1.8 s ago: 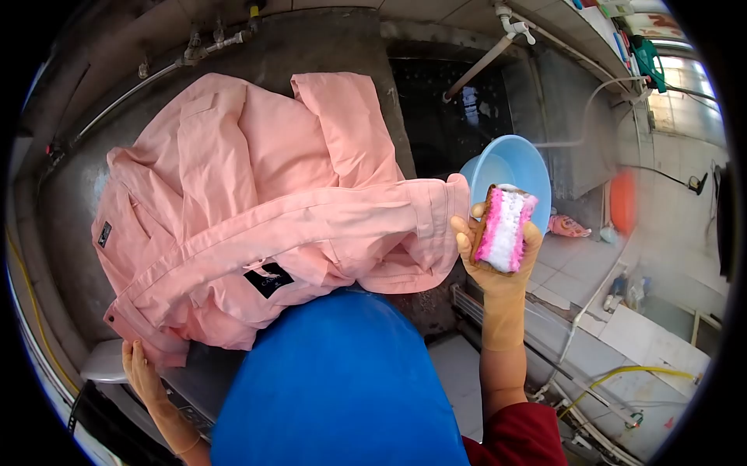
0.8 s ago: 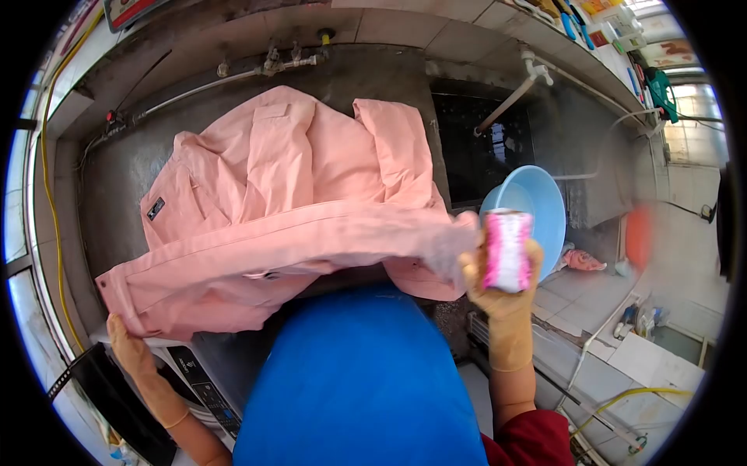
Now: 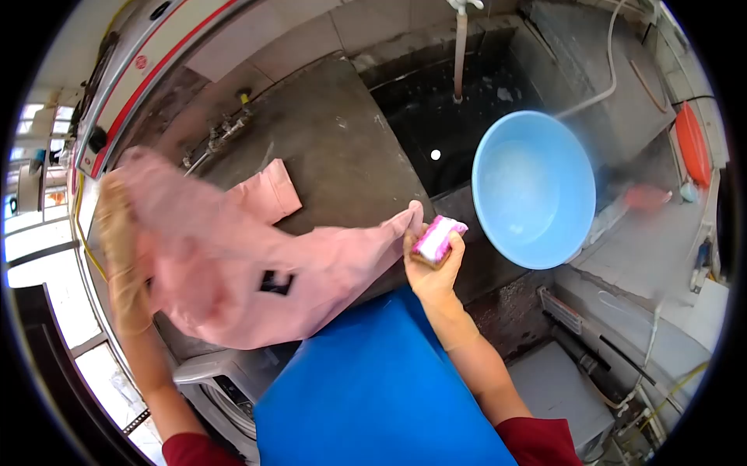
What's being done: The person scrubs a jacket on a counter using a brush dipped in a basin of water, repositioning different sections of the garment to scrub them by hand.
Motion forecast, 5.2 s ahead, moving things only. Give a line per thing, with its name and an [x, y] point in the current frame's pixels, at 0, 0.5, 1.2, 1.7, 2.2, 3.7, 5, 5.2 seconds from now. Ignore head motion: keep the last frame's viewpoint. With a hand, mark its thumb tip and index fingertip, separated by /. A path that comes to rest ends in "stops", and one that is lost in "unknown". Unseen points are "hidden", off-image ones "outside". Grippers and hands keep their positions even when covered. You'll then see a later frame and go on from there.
pink jacket: [239, 262] [338, 188] [313, 192] [303, 195] [281, 193] [277, 200] [291, 192] [289, 193]
wooden scrub brush with pink and white bristles: [437, 241] [456, 251] [508, 187] [513, 188] [397, 199] [383, 180] [434, 190] [411, 172]
left hand: [114, 183]/[118, 177] [197, 45]/[200, 48] [377, 241]/[379, 203] [338, 162]/[321, 137] [388, 246]/[392, 222] [399, 236]/[402, 219] [396, 205]/[391, 179] [394, 199]/[396, 176]
right hand: [459, 231]/[437, 222] [453, 248]/[461, 230] [499, 186]/[508, 174] [503, 204]/[519, 171] [392, 222]/[394, 184] [380, 196]/[378, 159] [428, 193]/[443, 169] [398, 183]/[415, 159]

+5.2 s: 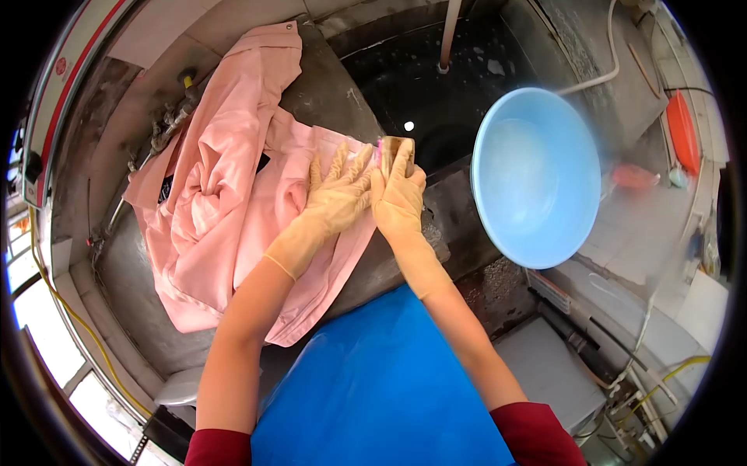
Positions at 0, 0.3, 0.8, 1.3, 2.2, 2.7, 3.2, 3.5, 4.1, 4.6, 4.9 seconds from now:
pink jacket: [245, 196] [244, 192] [242, 192] [241, 186] [239, 185] [246, 185] [252, 184] [251, 180] [240, 179] [234, 182] [233, 197]
wooden scrub brush with pink and white bristles: [396, 160] [389, 179] [374, 227] [400, 153] [399, 148] [385, 226] [497, 182] [511, 178] [340, 139] [384, 178] [361, 154]
left hand: [375, 194]/[376, 164] [366, 193]/[371, 163] [365, 191]/[372, 164] [367, 191]/[375, 163] [365, 189]/[372, 163] [362, 190]/[369, 165] [374, 209]/[379, 182] [366, 221]/[371, 210] [371, 221]/[379, 206] stops
right hand: [379, 174]/[400, 144] [372, 191]/[406, 165] [360, 240]/[389, 215] [383, 160]/[417, 144] [380, 160]/[414, 135] [375, 249]/[384, 213] [491, 199]/[504, 164] [500, 200]/[506, 163] [351, 171]/[348, 128] [381, 200]/[373, 165] [359, 184]/[351, 147]

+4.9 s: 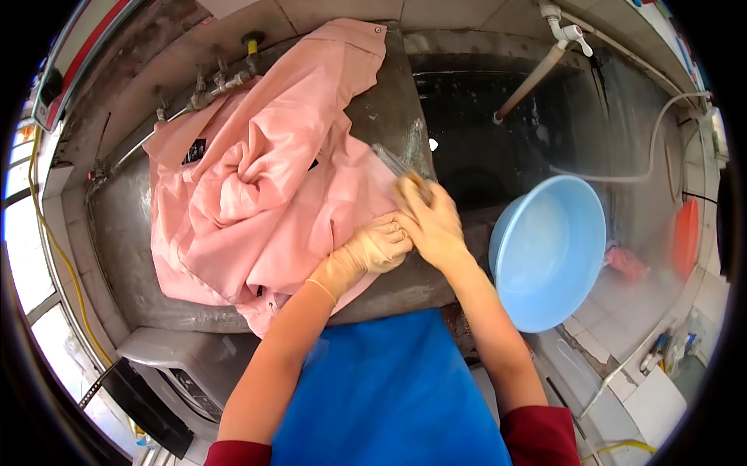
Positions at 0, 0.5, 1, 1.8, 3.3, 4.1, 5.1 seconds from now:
pink jacket: [268, 186] [272, 189] [273, 199] [279, 200] [270, 212] [271, 206] [271, 193]
wooden scrub brush with pink and white bristles: [413, 191] [528, 238] [538, 258] [402, 181] [431, 168] [437, 169] [452, 305]
left hand: [400, 251]/[410, 246] [395, 273]/[405, 251] [339, 349]/[344, 341] [357, 328]/[369, 273] [411, 186]/[419, 151] [410, 178]/[417, 152] [380, 275]/[369, 244]
right hand: [402, 217]/[407, 181] [518, 247]/[544, 222] [525, 267]/[550, 242] [386, 202]/[422, 160] [419, 181]/[439, 158] [423, 183]/[439, 158] [453, 313]/[455, 269]

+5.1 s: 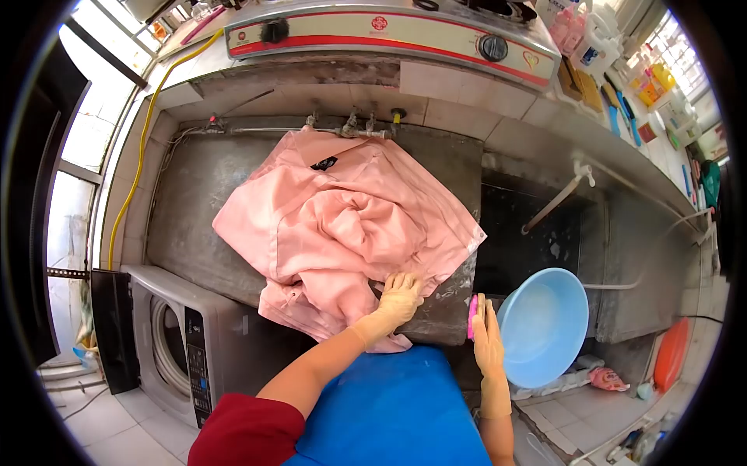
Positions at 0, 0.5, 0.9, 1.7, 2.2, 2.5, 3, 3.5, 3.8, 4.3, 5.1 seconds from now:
pink jacket: [344, 227] [344, 225] [295, 213] [294, 215] [289, 211] [285, 174] [283, 224] [283, 224] [276, 229] [274, 222] [279, 229]
wooden scrub brush with pink and white bristles: [477, 317] [475, 319] [474, 305] [455, 299] [458, 311] [462, 316] [461, 320] [434, 300] [425, 301] [429, 288] [418, 277]
left hand: [421, 304]/[423, 277] [396, 337]/[398, 318] [213, 181]/[213, 169] [330, 180]/[331, 169] [276, 152]/[274, 151] [177, 91]/[185, 95] [203, 185]/[206, 177] [291, 278]/[288, 251] [311, 214]/[310, 190] [198, 125]/[201, 130] [314, 215]/[317, 205]
right hand: [480, 317]/[483, 297] [461, 332]/[477, 298] [468, 307]/[477, 281] [459, 298]/[465, 286] [467, 307]/[468, 302] [472, 311]/[475, 307] [467, 316]/[470, 312] [434, 297]/[447, 290] [424, 296]/[438, 291] [425, 285]/[443, 279] [409, 282]/[439, 264]

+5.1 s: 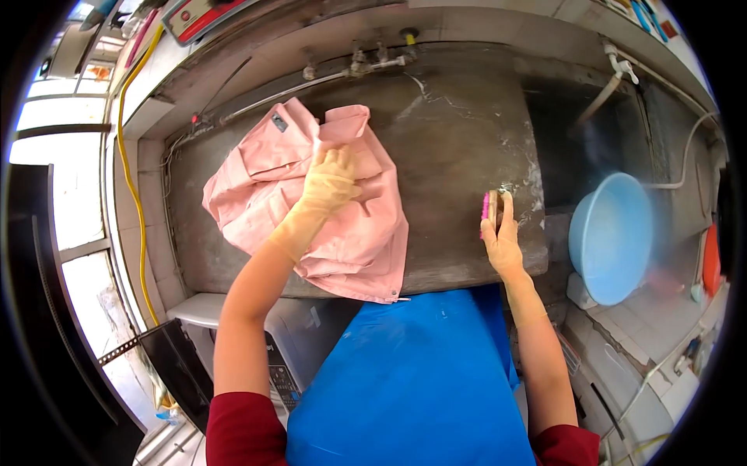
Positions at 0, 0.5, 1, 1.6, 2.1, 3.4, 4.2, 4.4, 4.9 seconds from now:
pink jacket: [315, 204] [290, 195] [399, 181] [388, 179] [400, 177] [380, 165] [371, 167] stops
wooden scrub brush with pink and white bristles: [491, 213] [541, 242] [579, 243] [589, 227] [576, 218] [518, 190] [506, 136] [512, 154] [517, 190]
left hand: [354, 178]/[354, 164] [85, 157]/[75, 142] [499, 253]/[515, 227] [496, 186]/[487, 159] [503, 174]/[511, 150] [497, 180]/[495, 153] [493, 184]/[492, 156] [495, 183]/[494, 155] [500, 183]/[495, 158]
right hand: [484, 222]/[510, 193] [540, 244]/[554, 226] [584, 249]/[589, 229] [585, 239]/[595, 219] [575, 226]/[580, 202] [509, 204]/[520, 173] [503, 152]/[513, 129] [502, 169]/[515, 138] [506, 202]/[511, 175]

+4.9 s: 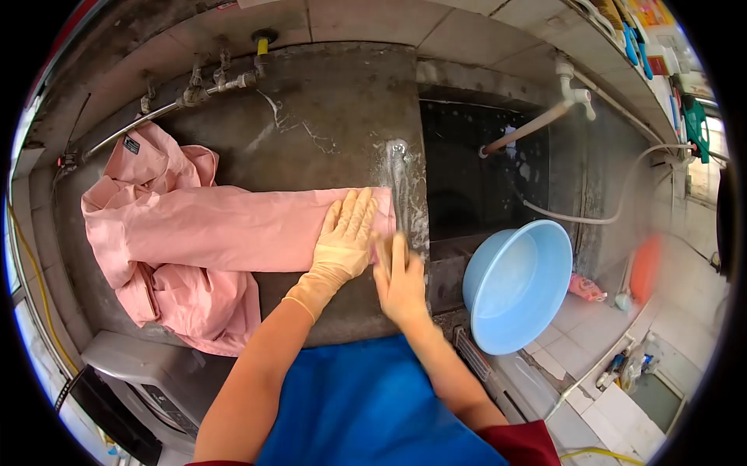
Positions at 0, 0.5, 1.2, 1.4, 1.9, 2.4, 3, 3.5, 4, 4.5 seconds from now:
pink jacket: [193, 239] [196, 245] [201, 257] [199, 261] [187, 251] [182, 249] [183, 248] [189, 252] [226, 256] [235, 265]
wooden scrub brush with pink and white bristles: [389, 253] [389, 188] [485, 285] [388, 229] [378, 219] [372, 197] [379, 248] [381, 202] [434, 295] [440, 302]
left hand: [371, 235]/[368, 203] [370, 235]/[368, 201] [342, 241]/[345, 214] [360, 250]/[352, 208] [364, 257]/[354, 195] [361, 258]/[353, 198] [360, 252]/[355, 193] [362, 251]/[355, 193] [366, 244]/[354, 227] [354, 267]/[349, 263]
right hand: [373, 266]/[383, 234] [377, 208]/[406, 175] [471, 298]/[491, 266] [374, 250]/[389, 210] [363, 239]/[384, 203] [361, 227]/[368, 193] [366, 262]/[378, 228] [367, 214]/[392, 180] [426, 306]/[453, 278] [432, 313]/[459, 284]

